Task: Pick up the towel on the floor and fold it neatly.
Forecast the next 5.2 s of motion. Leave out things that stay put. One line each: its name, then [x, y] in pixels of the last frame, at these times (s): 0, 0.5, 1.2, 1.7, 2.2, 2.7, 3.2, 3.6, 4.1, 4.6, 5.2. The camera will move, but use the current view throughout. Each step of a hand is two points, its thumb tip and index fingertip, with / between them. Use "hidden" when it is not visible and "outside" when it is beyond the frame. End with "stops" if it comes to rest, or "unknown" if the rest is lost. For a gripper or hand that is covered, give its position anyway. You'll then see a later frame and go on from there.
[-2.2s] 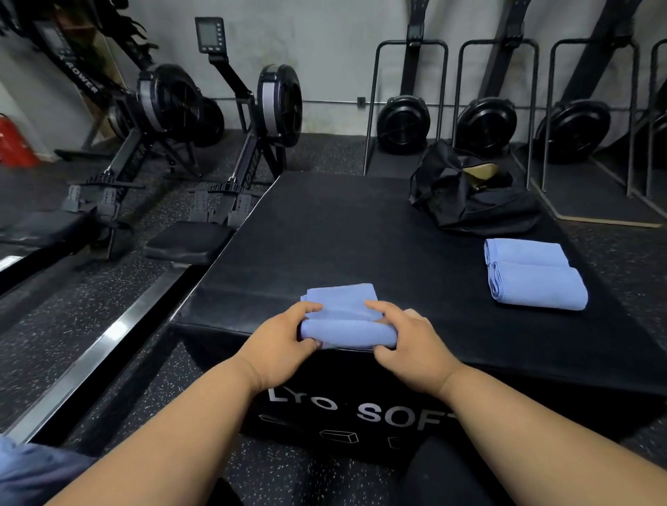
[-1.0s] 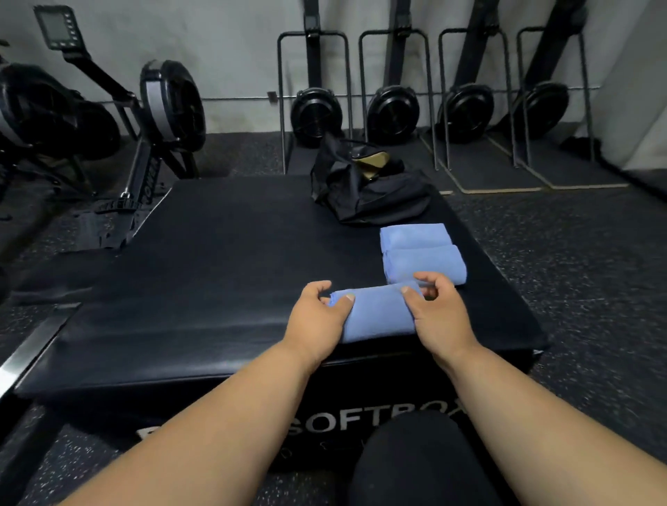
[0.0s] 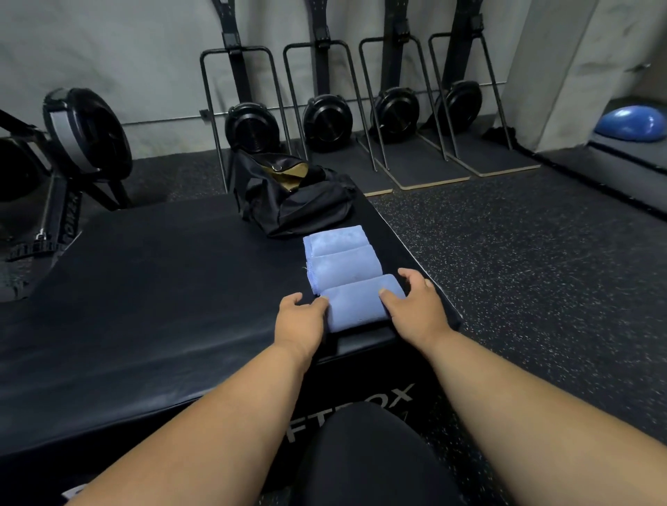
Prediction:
left hand: [324, 297]/[302, 294] [95, 415]/[93, 409] outside outside outside outside outside outside outside outside outside
right hand: [382, 291]/[398, 275] [168, 374]/[169, 363] outside outside outside outside outside outside outside [46, 490]/outside outside

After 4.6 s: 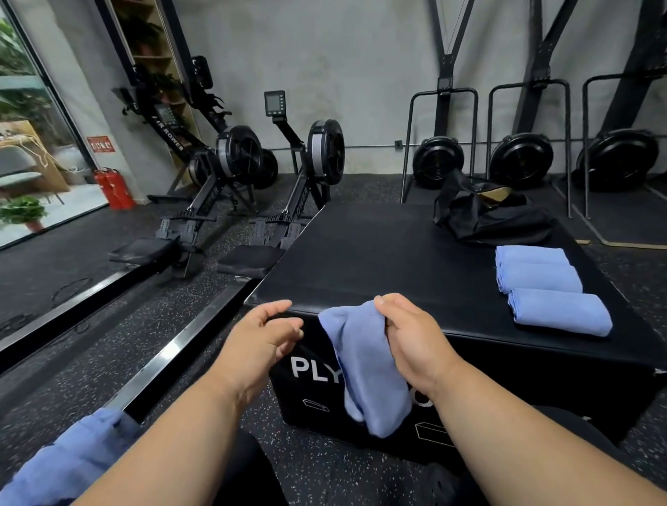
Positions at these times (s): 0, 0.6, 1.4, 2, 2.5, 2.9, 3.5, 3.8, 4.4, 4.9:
blue towel: [367, 365] [313, 360] [289, 364] [289, 346] [318, 333] [333, 326] [372, 280] [376, 287] [381, 285] [377, 289]
left hand: [299, 328]/[294, 304] [316, 289]/[316, 269] [250, 258]/[264, 229] [225, 283]/[230, 260] [244, 276]/[244, 257] [259, 270]/[256, 246] [329, 227]/[324, 208] [334, 334]/[346, 298] [329, 297]/[333, 286] [339, 277]/[340, 269]
right hand: [375, 302]/[373, 313] [357, 304]/[359, 316] [337, 327]/[340, 307] [357, 319]/[350, 306] [388, 274]/[389, 253] [409, 267]/[408, 228] [400, 224]/[411, 208] [401, 310]/[396, 280] [397, 321]/[394, 299] [417, 302]/[404, 285]

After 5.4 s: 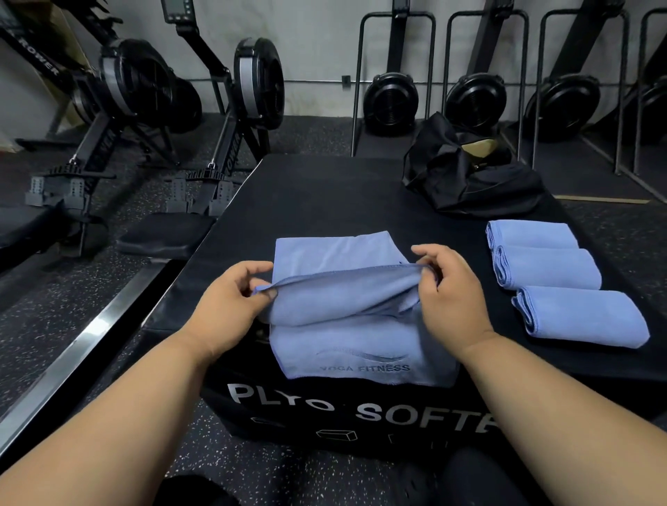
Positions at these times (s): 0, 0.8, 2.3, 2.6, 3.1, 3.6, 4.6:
blue towel: [352, 310] [350, 278] [317, 377] [284, 367] [299, 327] [338, 419] [305, 470]
left hand: [275, 291]/[275, 270] [280, 204]/[266, 184] [227, 322]/[216, 298] [176, 287]/[167, 256] [128, 105]/[102, 87] [211, 329]/[140, 295] [199, 386]/[192, 352]
right hand: [429, 274]/[412, 250] [376, 185]/[371, 166] [358, 287]/[348, 270] [372, 247]/[364, 221] [388, 256]/[411, 194] [372, 315]/[396, 222] [441, 327]/[432, 265]

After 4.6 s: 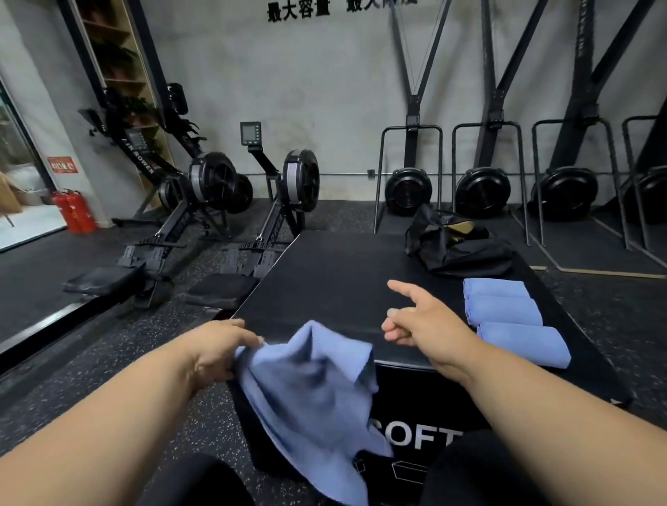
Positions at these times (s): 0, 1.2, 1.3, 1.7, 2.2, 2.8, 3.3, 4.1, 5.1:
blue towel: [315, 399] [295, 352] [296, 357] [323, 352] [324, 383] [326, 306] [330, 310] [330, 260] [335, 285]
left hand: [264, 339]/[261, 325] [244, 251]/[247, 233] [245, 259]/[247, 239] [237, 290]/[237, 267] [251, 315]/[254, 298] [279, 215]/[274, 204] [289, 341]/[267, 323] [275, 229]/[263, 217] [295, 305]/[282, 297]
right hand: [389, 316]/[388, 286] [336, 314]/[346, 282] [336, 314]/[349, 267] [371, 268]/[382, 239] [380, 300]/[372, 289] [374, 217]/[377, 204] [374, 332]/[383, 306] [384, 233]/[379, 217] [380, 295]/[383, 288]

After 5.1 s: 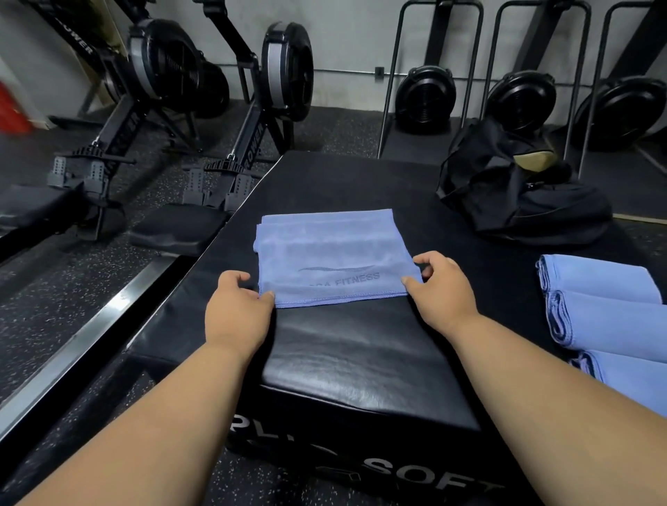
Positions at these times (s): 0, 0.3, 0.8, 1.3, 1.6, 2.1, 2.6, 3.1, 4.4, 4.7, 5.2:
blue towel: [333, 259] [337, 259] [347, 322] outside outside outside outside outside outside outside outside
left hand: [266, 291]/[246, 275] [282, 299]/[274, 273] [265, 323]/[240, 290] [130, 292]/[116, 252] [46, 272]/outside [37, 363]/[25, 309] unknown
right hand: [407, 277]/[412, 265] [413, 284]/[408, 262] [441, 340]/[439, 301] [589, 287]/[586, 232] [636, 293]/outside [606, 392]/[578, 313] [355, 503]/[314, 340] outside/[292, 423] outside/[317, 496] outside/[351, 504] outside/[319, 463]

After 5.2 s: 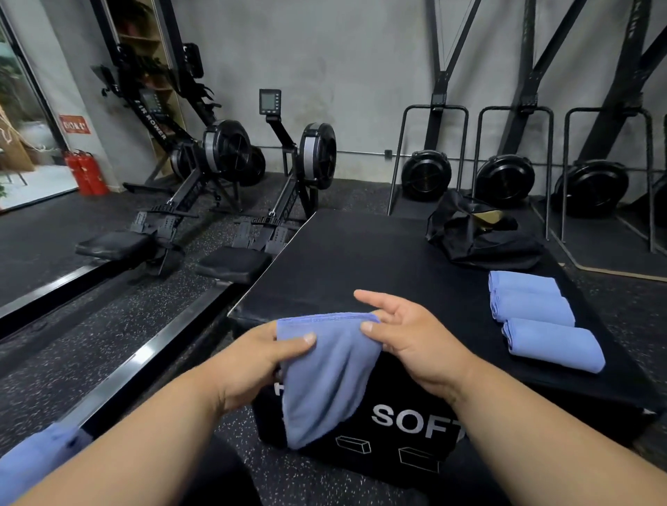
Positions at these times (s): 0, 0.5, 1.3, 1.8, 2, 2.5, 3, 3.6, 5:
blue towel: [325, 370] [368, 382] [348, 360] [381, 343] [385, 336] [363, 226] [354, 294] [354, 299] [383, 297]
left hand: [319, 336]/[322, 324] [310, 305]/[306, 286] [329, 298]/[318, 262] [327, 279]/[298, 256] [334, 276]/[304, 259] [346, 242]/[344, 212] [334, 333]/[345, 318] [329, 342]/[342, 331] [381, 296]/[379, 301]
right hand: [362, 326]/[356, 293] [378, 317]/[366, 312] [384, 309]/[369, 301] [398, 306]/[381, 282] [401, 292]/[382, 273] [397, 258]/[389, 228] [370, 334]/[370, 308] [388, 339]/[376, 329] [421, 285]/[402, 291]

